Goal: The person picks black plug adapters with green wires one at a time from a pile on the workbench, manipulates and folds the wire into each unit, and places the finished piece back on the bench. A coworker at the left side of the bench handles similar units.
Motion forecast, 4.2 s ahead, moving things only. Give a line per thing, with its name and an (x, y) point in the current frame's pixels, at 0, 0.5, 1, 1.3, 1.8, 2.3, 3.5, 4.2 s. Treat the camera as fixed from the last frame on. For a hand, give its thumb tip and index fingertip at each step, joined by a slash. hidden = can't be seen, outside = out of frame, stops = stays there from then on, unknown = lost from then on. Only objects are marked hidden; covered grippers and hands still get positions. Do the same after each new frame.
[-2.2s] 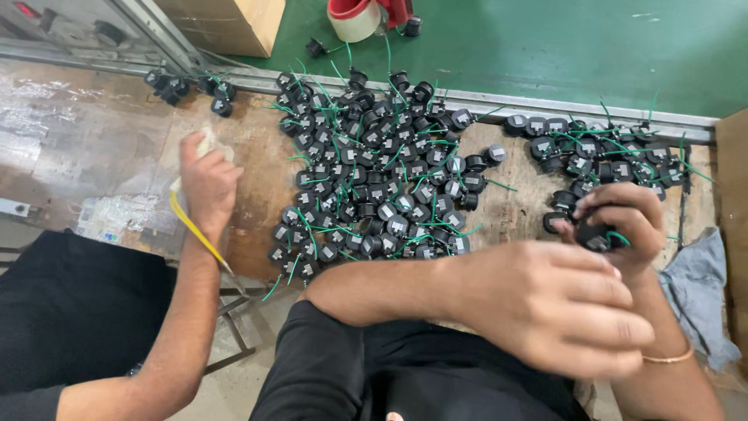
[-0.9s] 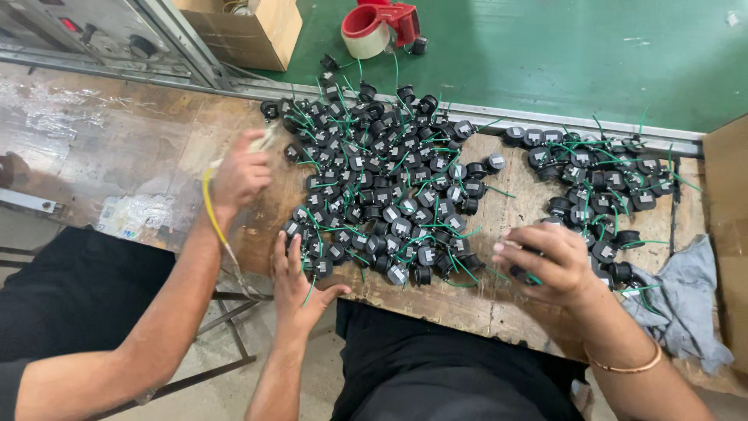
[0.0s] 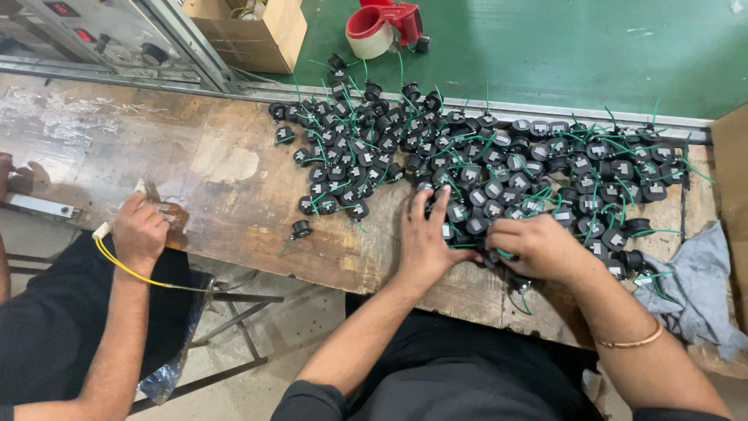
pile of black adapters with green wires: (432, 170) (439, 172) (429, 177) (435, 175) (455, 171) stops
black adapter with green wire: (503, 254) (530, 242) (542, 221) (539, 226) (536, 225) (533, 230) (520, 250) (554, 222)
black adapter with green wire: (337, 62) (337, 62) (337, 62) (337, 62) hidden hidden (411, 102) (545, 195)
left hand: (475, 258)/(445, 186) (394, 251)/(366, 223) (408, 227)/(368, 197) (434, 228)/(400, 194) (375, 54)/(353, 32) (354, 77)/(349, 58) (408, 97)/(416, 90) (553, 175)/(592, 121)
right hand: (502, 259)/(495, 250) (506, 241)/(512, 237) (510, 227)/(513, 197) (507, 229)/(510, 200) (510, 223)/(520, 181) (506, 232)/(514, 190) (496, 245)/(494, 219) (527, 219)/(540, 177)

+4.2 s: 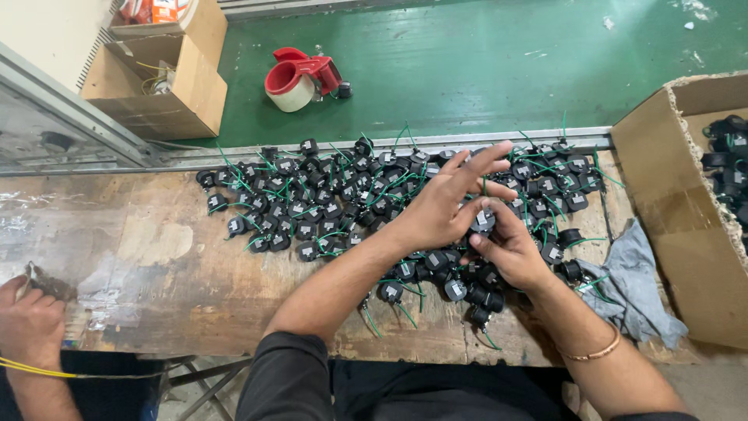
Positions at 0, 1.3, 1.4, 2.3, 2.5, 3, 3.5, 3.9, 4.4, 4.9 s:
black adapter with green wire: (500, 237) (680, 151) outside hidden hidden hidden hidden hidden hidden hidden
black adapter with green wire: (483, 220) (739, 133) outside hidden hidden hidden hidden hidden hidden hidden
black adapter with green wire: hidden hidden hidden hidden (430, 168) (493, 234) (495, 239) (499, 210) (503, 210) (501, 231)
left hand: (485, 200)/(507, 149) (443, 205)/(447, 181) (423, 205)/(429, 177) (415, 172)/(415, 170) (426, 168)/(428, 163) (492, 219)/(505, 210) (486, 226)/(505, 217) (491, 224)/(496, 208) (486, 213)/(501, 204) (500, 229)/(490, 212)
right hand: (476, 239)/(479, 197) (691, 139)/(701, 126) (734, 112)/(745, 104) (501, 205)/(498, 197) (505, 206)/(505, 184) (484, 255)/(483, 223) (476, 255)/(473, 231) (494, 224)/(489, 200) (499, 225)/(496, 195) (489, 238)/(484, 208)

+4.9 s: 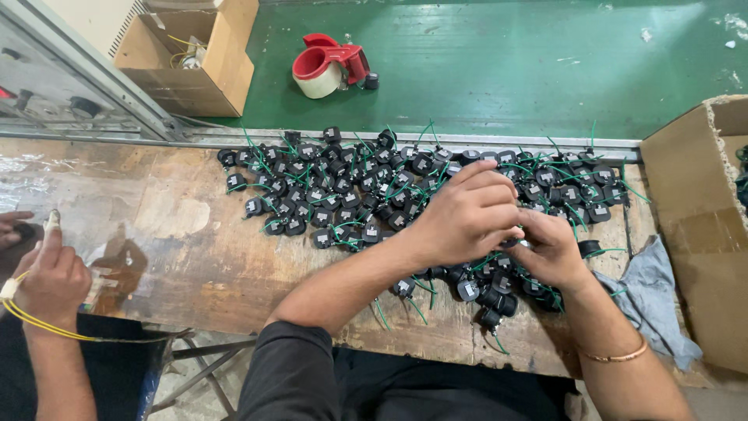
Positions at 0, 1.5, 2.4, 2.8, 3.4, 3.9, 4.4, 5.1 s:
red tape dispenser: (328, 67) (328, 67) outside outside hidden hidden hidden hidden
black adapter with green wire: (518, 237) (501, 223) (495, 235) (499, 234) (504, 244) (524, 221) (524, 215) (528, 215)
left hand: (519, 235)/(511, 216) (385, 98)/(380, 81) (379, 3)/outside (408, 27)/(409, 7) (512, 231)/(534, 218) (517, 230)/(514, 213) (470, 207)/(458, 185) (482, 193)/(492, 187)
right hand: (504, 243)/(502, 212) (485, 235)/(489, 214) (486, 241)/(486, 221) (487, 239)/(491, 219) (486, 258)/(489, 236) (495, 230)/(505, 204) (506, 221)/(516, 201) (493, 237)/(506, 189)

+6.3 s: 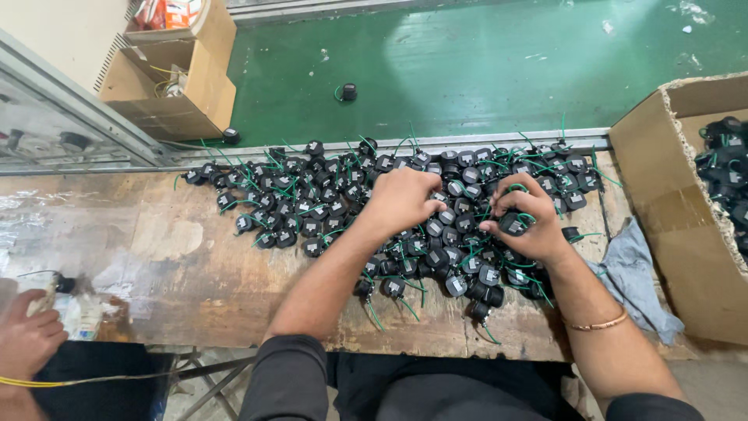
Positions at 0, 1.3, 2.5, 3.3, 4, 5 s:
black adapter with green wire: (515, 222) (492, 242) outside hidden hidden hidden
black adapter with green wire: (437, 201) (461, 231) outside hidden hidden hidden
black adapter with green wire: hidden hidden (444, 206) (461, 214) (501, 226) (475, 232)
black adapter with green wire: hidden hidden hidden hidden (414, 183) (449, 225)
left hand: (449, 206)/(435, 193) (443, 225)/(449, 218) (438, 193)/(438, 187) (449, 214)/(451, 205) (418, 193)/(413, 180) (440, 195)/(444, 189)
right hand: (482, 226)/(501, 214) (457, 247)/(466, 222) outside (461, 230)/(486, 165) (483, 231)/(489, 184) (439, 240)/(446, 212)

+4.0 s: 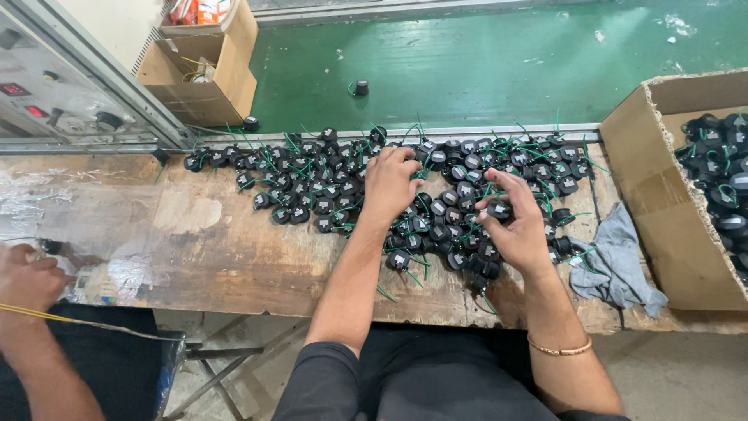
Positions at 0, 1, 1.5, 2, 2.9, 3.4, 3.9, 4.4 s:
black adapter with green wire: (499, 210) (475, 218) (486, 215) hidden hidden hidden hidden hidden
black adapter with green wire: (418, 173) (450, 210) (463, 210) hidden hidden hidden hidden hidden
black adapter with green wire: hidden hidden hidden hidden hidden (412, 184) (445, 215) (448, 211)
left hand: (422, 183)/(418, 170) (443, 180)/(447, 174) (456, 197)/(445, 187) (449, 179)/(445, 169) (428, 178)/(421, 166) (415, 183)/(414, 174) (446, 190)/(449, 180) (447, 193)/(432, 182)
right hand: (482, 217)/(489, 171) (441, 226)/(448, 199) (454, 219)/(467, 197) (741, 164)/(742, 144) (628, 244)/(640, 254) (549, 224)/(561, 198) (442, 230)/(440, 202) (445, 224)/(448, 200)

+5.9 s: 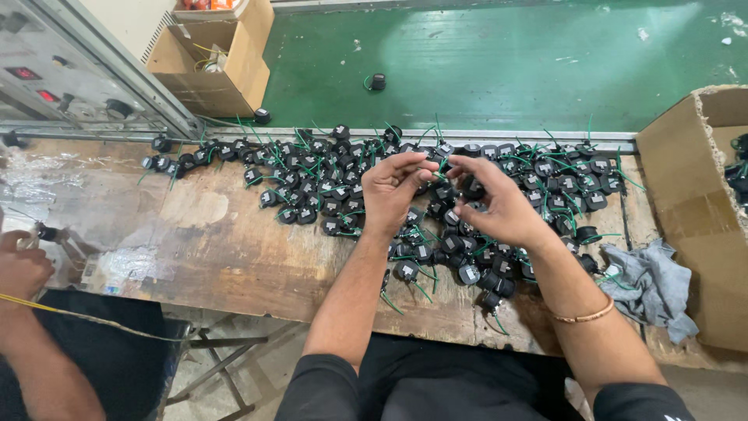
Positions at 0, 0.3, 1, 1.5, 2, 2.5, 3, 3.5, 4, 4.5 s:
black adapter with green wire: (472, 187) (475, 208) hidden hidden hidden hidden hidden hidden hidden hidden
black adapter with green wire: (443, 191) (456, 206) (474, 197) (491, 189) hidden hidden hidden hidden hidden hidden
black adapter with green wire: hidden hidden hidden (418, 193) (454, 204) (463, 206) (469, 196) (495, 184) (471, 225) (487, 211)
black adapter with green wire: hidden hidden hidden hidden hidden hidden hidden (412, 215) (440, 217) (457, 202)
left hand: (428, 173)/(425, 157) (438, 178)/(441, 165) (449, 190)/(444, 165) (418, 185)/(417, 182) (447, 184)/(452, 180) (461, 198)/(446, 189) (412, 212)/(435, 202) (407, 210)/(418, 205) (440, 185)/(439, 179) (452, 203)/(443, 196)
right hand: (457, 211)/(452, 164) (444, 222)/(444, 197) (458, 208)/(469, 186) (472, 192)/(468, 165) (446, 225)/(447, 187) (455, 217)/(462, 192) (457, 207)/(475, 183) (487, 198)/(490, 172) (441, 236)/(439, 196) (450, 221)/(459, 195)

